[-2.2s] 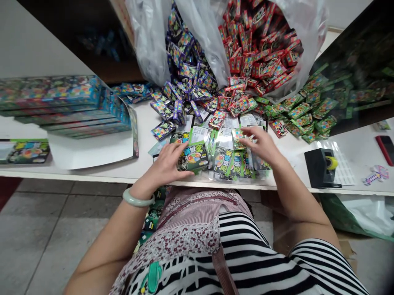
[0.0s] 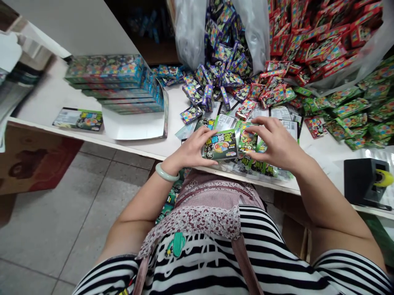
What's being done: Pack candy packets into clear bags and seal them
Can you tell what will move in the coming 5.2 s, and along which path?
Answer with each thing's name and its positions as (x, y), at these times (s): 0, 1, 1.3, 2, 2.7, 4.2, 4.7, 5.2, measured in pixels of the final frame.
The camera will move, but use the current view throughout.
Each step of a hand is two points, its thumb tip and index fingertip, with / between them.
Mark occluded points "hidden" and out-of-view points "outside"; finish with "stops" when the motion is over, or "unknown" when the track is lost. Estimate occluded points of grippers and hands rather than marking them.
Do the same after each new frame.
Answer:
clear bag with green-black printed card: (220, 145) (216, 143) (221, 143) (223, 142) (216, 142) (200, 140) (204, 144) (212, 147)
red candy packet: (316, 125) (310, 127) (308, 127) (258, 125) (233, 140) hidden hidden hidden
purple candy packet: hidden hidden hidden hidden hidden (242, 127) (234, 140) (225, 144)
left hand: (217, 164)/(219, 131) (216, 160)/(215, 128) (220, 160)/(220, 128) (223, 160)/(218, 125) (218, 161)/(211, 126) (204, 160)/(193, 126) (205, 165)/(198, 130) (209, 166)/(204, 131)
right hand: (247, 151)/(243, 131) (294, 121)/(289, 118) (312, 127)/(315, 131) (261, 133)/(269, 115) (232, 141)/(232, 136) (251, 130)/(248, 120) (241, 154)/(231, 131) (227, 154)/(216, 129)

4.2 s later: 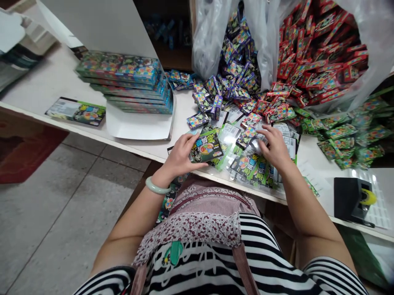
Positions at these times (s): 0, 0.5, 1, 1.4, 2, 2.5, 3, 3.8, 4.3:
clear bag with green-black printed card: (207, 147) (211, 151) (218, 154) (206, 147) (173, 134) (171, 135) (182, 130) (201, 151) (213, 157)
purple candy packet: (246, 138) (242, 150) (233, 153) hidden hidden hidden hidden hidden hidden
blue candy packet: hidden hidden hidden hidden (175, 80) (197, 94) (231, 124) (255, 144) (247, 156)
left hand: (208, 166)/(202, 132) (209, 172)/(207, 137) (213, 173)/(212, 138) (208, 169)/(204, 133) (160, 146)/(183, 134) (160, 143)/(183, 133) (175, 153)/(182, 125) (204, 170)/(198, 136) (210, 176)/(211, 142)
right hand: (255, 142)/(252, 132) (247, 164)/(240, 142) (234, 163)/(226, 138) (239, 129)/(234, 123) (176, 89)/(176, 74) (202, 102)/(199, 93) (238, 127)/(237, 124) (250, 149)/(250, 134) (248, 169)/(237, 146)

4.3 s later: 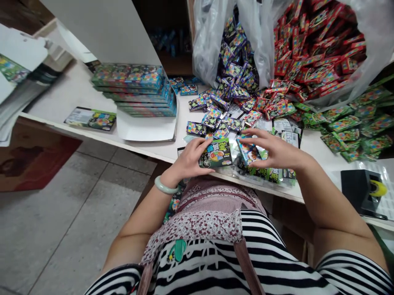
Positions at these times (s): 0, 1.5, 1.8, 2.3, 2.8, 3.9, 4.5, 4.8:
clear bag with green-black printed card: (215, 154) (230, 171) (233, 172) (235, 171) (233, 174) (231, 169) (238, 171) (234, 173)
blue candy packet: (248, 151) (229, 149) hidden hidden hidden hidden hidden hidden
left hand: (214, 172)/(213, 139) (220, 154)/(221, 149) (225, 149)/(226, 140) (230, 147)/(228, 146) (231, 152)/(227, 155) (224, 148)/(222, 145) (233, 150)/(232, 149) (232, 153)/(231, 153)
right hand: (249, 163)/(238, 142) (240, 156)/(240, 148) (247, 151)/(250, 148) (241, 149)/(245, 148) (242, 152)/(245, 156) (313, 155)/(311, 154) (291, 154)/(290, 157) (235, 150)/(242, 151)

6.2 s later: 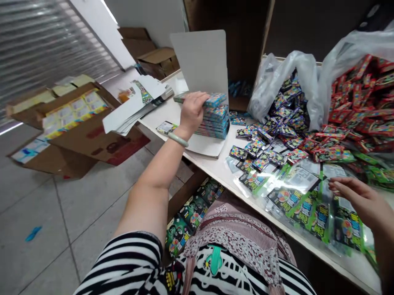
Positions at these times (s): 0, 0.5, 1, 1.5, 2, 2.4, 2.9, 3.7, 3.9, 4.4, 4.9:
clear bag with green-black printed card: hidden (343, 212) (358, 216) (288, 191) (275, 180) (261, 173) (286, 170) (270, 207) (269, 212) stops
left hand: (204, 107)/(211, 100) (241, 150)/(250, 140) (302, 196)/(306, 194) (291, 180)/(292, 181) (277, 182)/(282, 176) (269, 169)/(269, 166) (272, 184)/(272, 179) (272, 191)/(275, 175) (272, 183)/(272, 184) (284, 188)/(277, 183) (277, 192)/(273, 191)
right hand: (335, 183)/(334, 182) (348, 192)/(366, 189) (365, 200)/(375, 199) (323, 183)/(323, 173) (289, 185)/(288, 189) (306, 177)/(307, 166) (292, 183)/(295, 187) (293, 198)/(297, 185) (299, 197)/(298, 199) (296, 195)/(300, 195) (291, 198)/(292, 199)

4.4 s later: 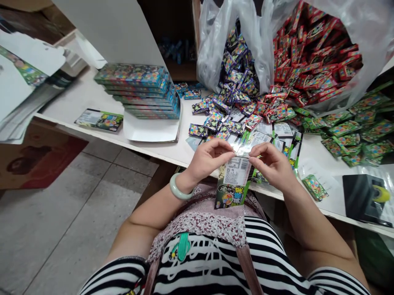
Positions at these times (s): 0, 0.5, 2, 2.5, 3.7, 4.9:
clear bag with green-black printed card: (234, 180) (232, 181) (230, 148) stops
white sticker sheet: (316, 176) (316, 176) (310, 176) (325, 172) (299, 166) (291, 176)
left hand: (236, 155)/(231, 152) (230, 161)/(229, 161) (282, 151)/(281, 148) (307, 162)/(311, 158) (292, 144)/(292, 145) (294, 154)/(287, 151)
right hand: (248, 159)/(252, 158) (244, 163)/(246, 163) (330, 188)/(333, 183) (344, 185)/(348, 180) (327, 169)/(329, 165) (333, 169)/(327, 177)

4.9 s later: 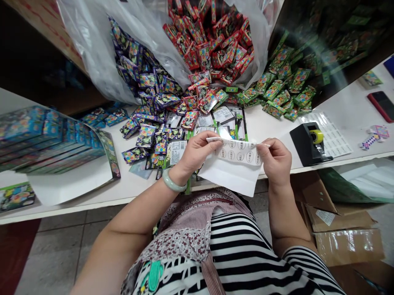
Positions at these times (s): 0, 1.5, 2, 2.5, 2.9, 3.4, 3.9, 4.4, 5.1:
clear bag with green-black printed card: (178, 159) (178, 159) (178, 159) (178, 159) (178, 159) (178, 159) (178, 159) (178, 159) (178, 169)
white sticker sheet: (232, 165) (228, 163) (231, 165) (237, 160) (241, 150) (263, 152) (273, 153) stops
left hand: (222, 143)/(218, 142) (225, 147)/(222, 144) (222, 144)/(212, 152) (225, 149)/(222, 146) (229, 141)/(226, 139) (255, 142)/(255, 139) (257, 140)/(257, 142) (259, 140)/(261, 138) (174, 165)/(169, 155)
right hand: (257, 144)/(259, 151) (240, 148)/(241, 147) (241, 147)/(242, 146) (246, 148)/(246, 136) (270, 161)/(271, 150) (281, 160)/(277, 150) (288, 146)/(284, 142) (307, 147)/(309, 147) (188, 149)/(183, 126)

